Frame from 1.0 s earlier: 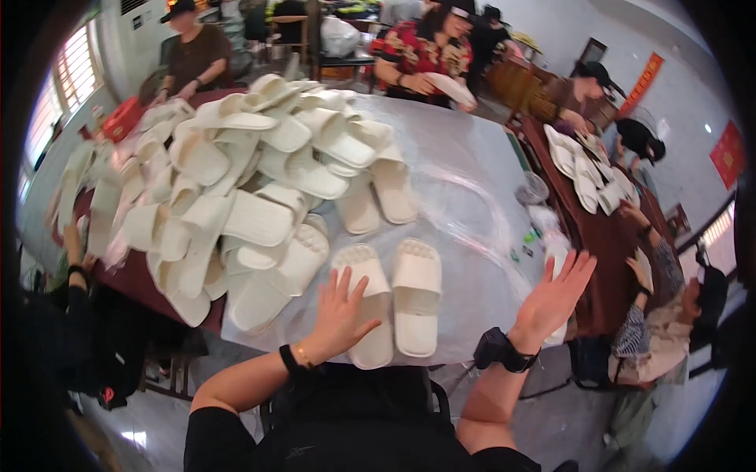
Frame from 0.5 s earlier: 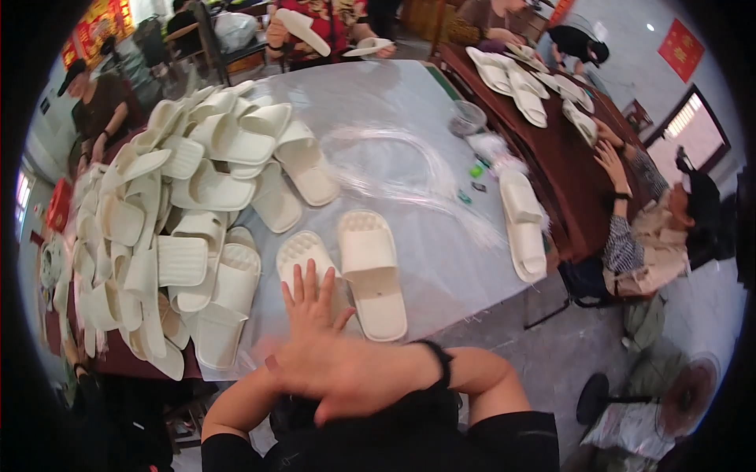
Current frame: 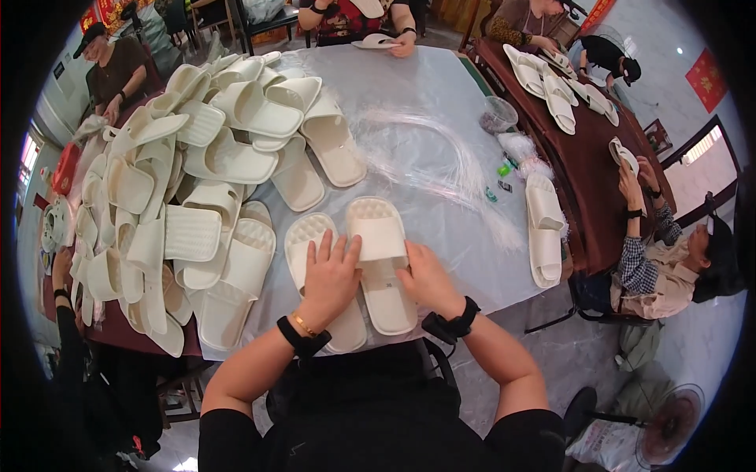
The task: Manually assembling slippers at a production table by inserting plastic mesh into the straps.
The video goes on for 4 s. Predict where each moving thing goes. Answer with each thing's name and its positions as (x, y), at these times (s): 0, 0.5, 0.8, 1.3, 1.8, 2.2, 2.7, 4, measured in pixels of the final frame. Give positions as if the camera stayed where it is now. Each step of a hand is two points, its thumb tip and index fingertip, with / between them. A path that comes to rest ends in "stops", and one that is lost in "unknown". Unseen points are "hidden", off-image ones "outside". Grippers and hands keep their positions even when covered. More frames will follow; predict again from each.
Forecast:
thin clear plastic strip: hidden hidden hidden (400, 196) (406, 199) (395, 206) (362, 243) (317, 275)
left hand: (356, 272)/(356, 237) (354, 280)/(353, 244) (357, 280)/(355, 246) (389, 222)/(390, 199) (401, 212)/(398, 211) (350, 232)/(352, 234) (311, 321)/(307, 318) (292, 259)/(292, 247)
right hand: (406, 265)/(405, 246) (416, 205)/(416, 202) (413, 205)/(414, 203) (410, 204)/(410, 203) (409, 205)/(406, 203) (429, 189)/(428, 188) (427, 194)/(419, 189) (340, 314)/(354, 319)

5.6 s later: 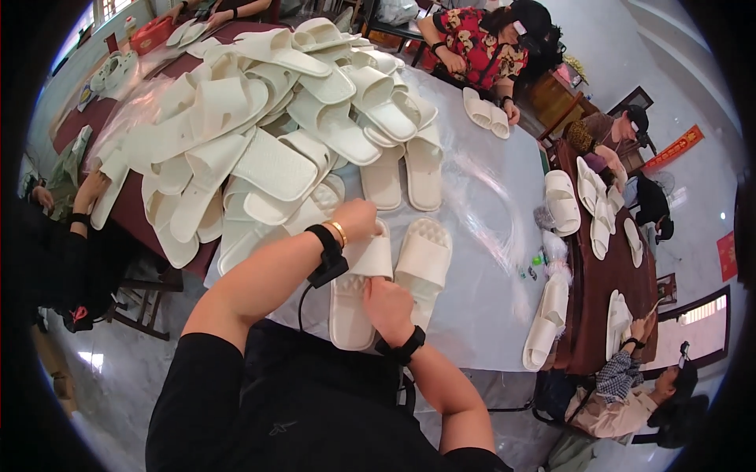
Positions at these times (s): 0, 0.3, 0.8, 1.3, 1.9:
white slide slipper: (421, 271) (421, 271) (421, 271) (422, 289) (421, 284)
thin clear plastic strip: (376, 254) (371, 258) (403, 288) (409, 283) (416, 270)
left hand: (371, 227)/(367, 224) (369, 227)/(367, 224) (422, 247)/(418, 244) (415, 255)/(410, 252) (416, 250)/(411, 246)
right hand: (368, 281)/(375, 287) (368, 286)/(375, 291) (391, 334)/(396, 336) (404, 325)/(406, 322) (423, 310)/(415, 295)

